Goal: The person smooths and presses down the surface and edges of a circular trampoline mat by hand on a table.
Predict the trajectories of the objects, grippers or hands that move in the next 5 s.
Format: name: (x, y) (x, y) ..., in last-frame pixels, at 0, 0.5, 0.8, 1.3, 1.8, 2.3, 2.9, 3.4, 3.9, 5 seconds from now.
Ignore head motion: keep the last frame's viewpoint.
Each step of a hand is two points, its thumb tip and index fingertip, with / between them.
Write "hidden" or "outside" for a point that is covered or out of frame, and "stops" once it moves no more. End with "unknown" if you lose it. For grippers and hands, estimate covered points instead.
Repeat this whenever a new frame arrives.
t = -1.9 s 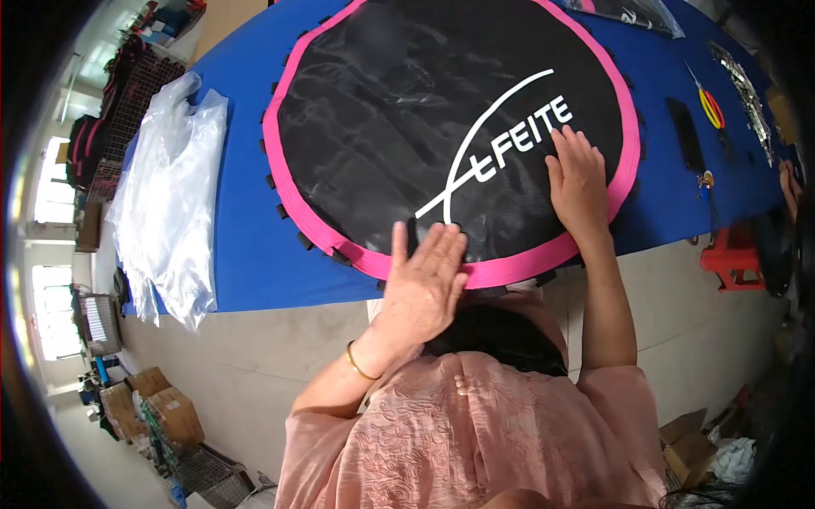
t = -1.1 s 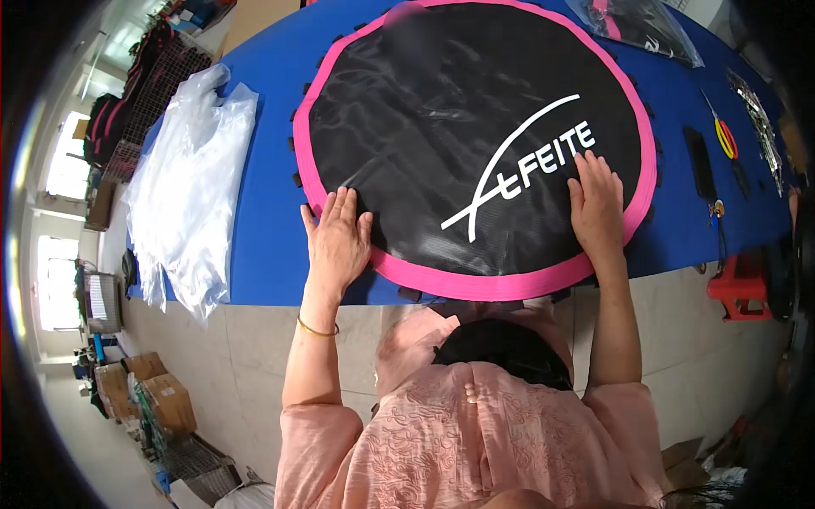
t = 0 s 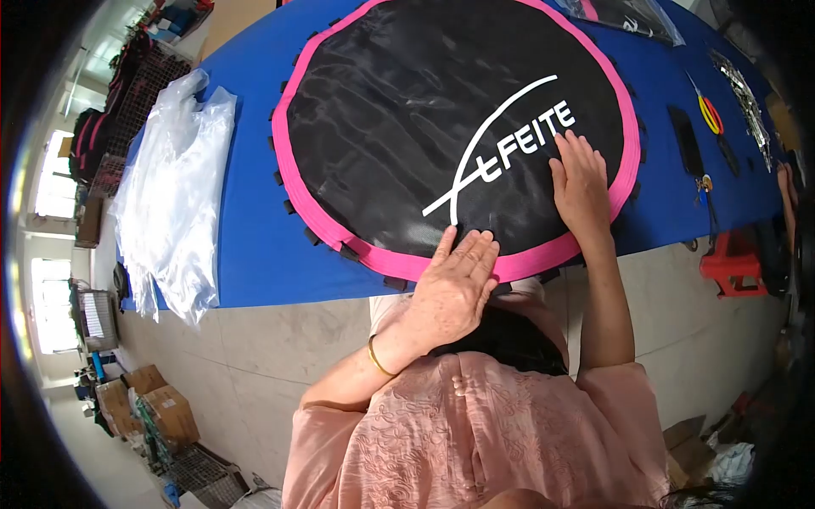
small black plastic ring: hidden hidden hidden (483, 232) (501, 232) (505, 236) (490, 243) (478, 249) (409, 222) hidden
left hand: (493, 283)/(496, 246) (481, 281)/(486, 247) (444, 295)/(469, 254) (472, 269)/(491, 244) (482, 271)/(506, 242) (479, 279)/(508, 244) (472, 281)/(502, 243) (457, 295)/(483, 253) (406, 266)/(412, 224) (379, 198)/(372, 170)

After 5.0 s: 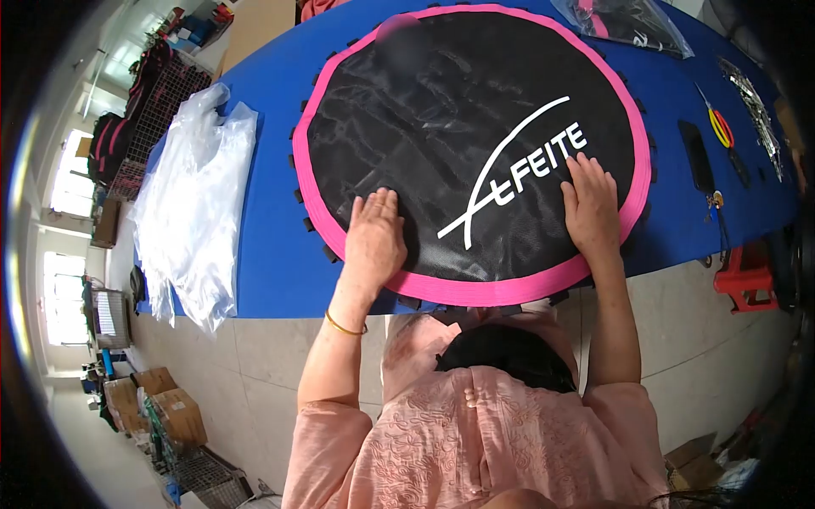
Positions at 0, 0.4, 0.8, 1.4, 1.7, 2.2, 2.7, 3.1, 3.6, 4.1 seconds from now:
left hand: (397, 219)/(390, 192) (480, 220)/(482, 188) (512, 265)/(523, 231) (513, 265)/(516, 227) (550, 219)/(545, 182) (462, 124)/(443, 100) (422, 128)/(408, 106) (457, 173)/(451, 139) (433, 176)/(426, 142) (419, 149)/(408, 122)
right hand: (569, 183)/(573, 160) (567, 184)/(572, 160) (566, 183)/(573, 160) (581, 149)/(592, 126) (578, 135)/(594, 118) unknown

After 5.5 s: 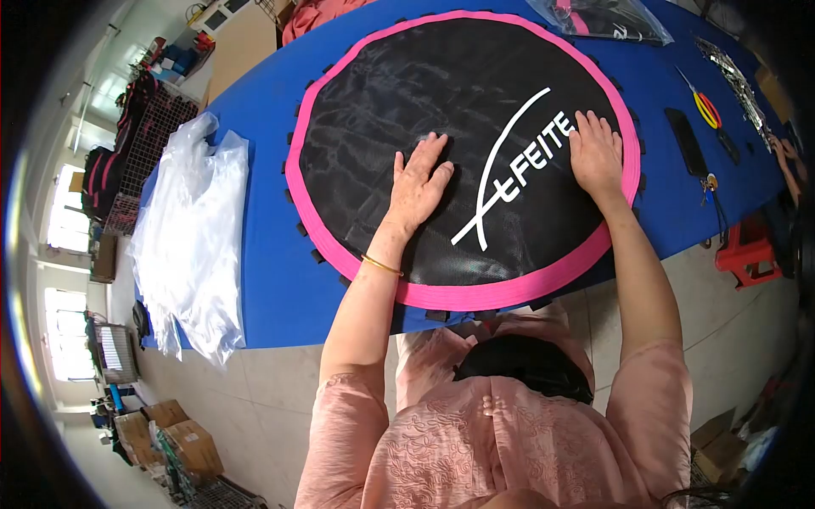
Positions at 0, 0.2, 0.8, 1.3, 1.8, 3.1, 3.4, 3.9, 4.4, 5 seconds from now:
left hand: (449, 169)/(442, 139) (445, 167)/(433, 131) (386, 162)/(389, 149) (377, 148)/(384, 150) (385, 149)/(375, 142) (385, 140)/(380, 162) (380, 148)/(359, 134) (403, 159)/(379, 140) (409, 163)/(388, 142) (409, 164)/(388, 142)

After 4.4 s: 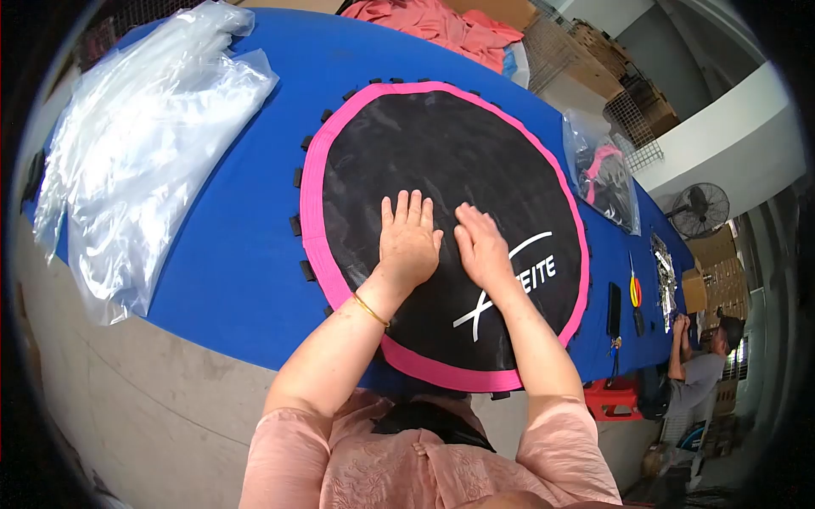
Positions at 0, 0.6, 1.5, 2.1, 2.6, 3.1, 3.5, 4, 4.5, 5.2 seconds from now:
left hand: (437, 231)/(426, 198) (437, 232)/(426, 199) (432, 232)/(423, 198) (433, 232)/(423, 195) (427, 231)/(422, 192) (402, 233)/(401, 200) (356, 296)/(325, 248) (351, 295)/(325, 250) (345, 292)/(325, 250) (344, 292)/(325, 250)
right hand: (459, 229)/(460, 211) (507, 232)/(507, 218) (440, 217)/(432, 199) (446, 208)/(438, 189) (460, 253)/(451, 233) (450, 280)/(439, 261) (404, 306)/(381, 284) (382, 303)/(360, 279) (404, 325)/(379, 306) (369, 292)/(350, 268)

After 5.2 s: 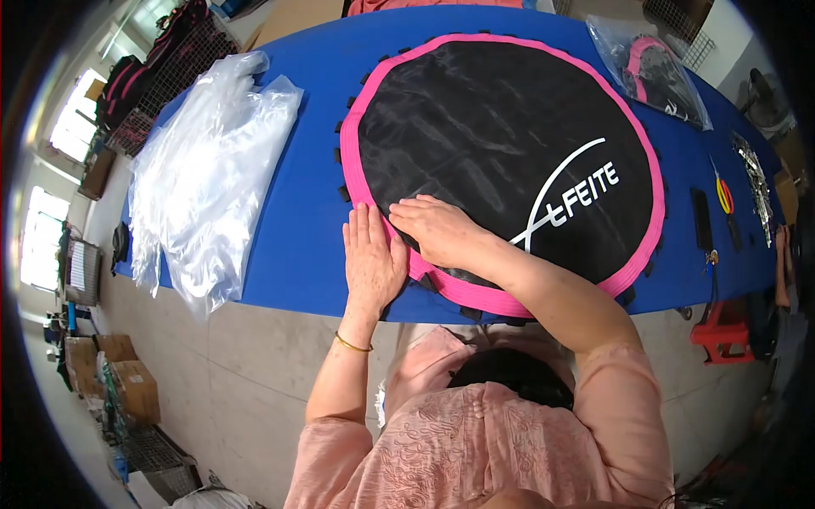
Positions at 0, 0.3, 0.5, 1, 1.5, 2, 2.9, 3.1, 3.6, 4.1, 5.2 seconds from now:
right hand: (415, 232)/(395, 215) (435, 246)/(411, 231) (419, 231)/(396, 215) (475, 281)/(448, 265) (461, 276)/(433, 255) (417, 233)/(394, 215) (437, 251)/(408, 240) (421, 234)/(394, 220) (492, 287)/(462, 274) (504, 272)/(475, 257) (388, 150)/(366, 137)

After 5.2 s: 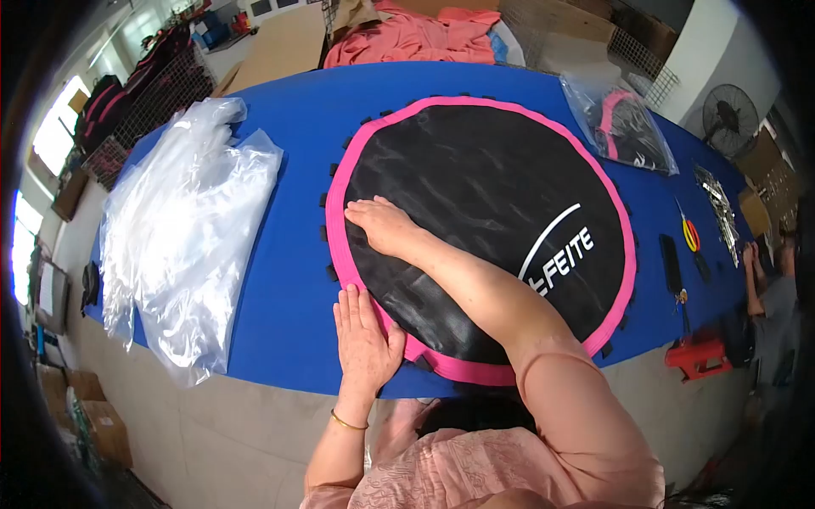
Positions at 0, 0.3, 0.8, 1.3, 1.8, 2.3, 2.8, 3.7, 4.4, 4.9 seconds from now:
right hand: (372, 225)/(350, 210) (438, 226)/(415, 209) (488, 238)/(463, 215) (450, 225)/(432, 208) (523, 212)/(508, 190) (489, 230)/(470, 209) (520, 236)/(504, 210) (430, 216)/(408, 199) (513, 295)/(492, 283) (536, 243)/(528, 229)

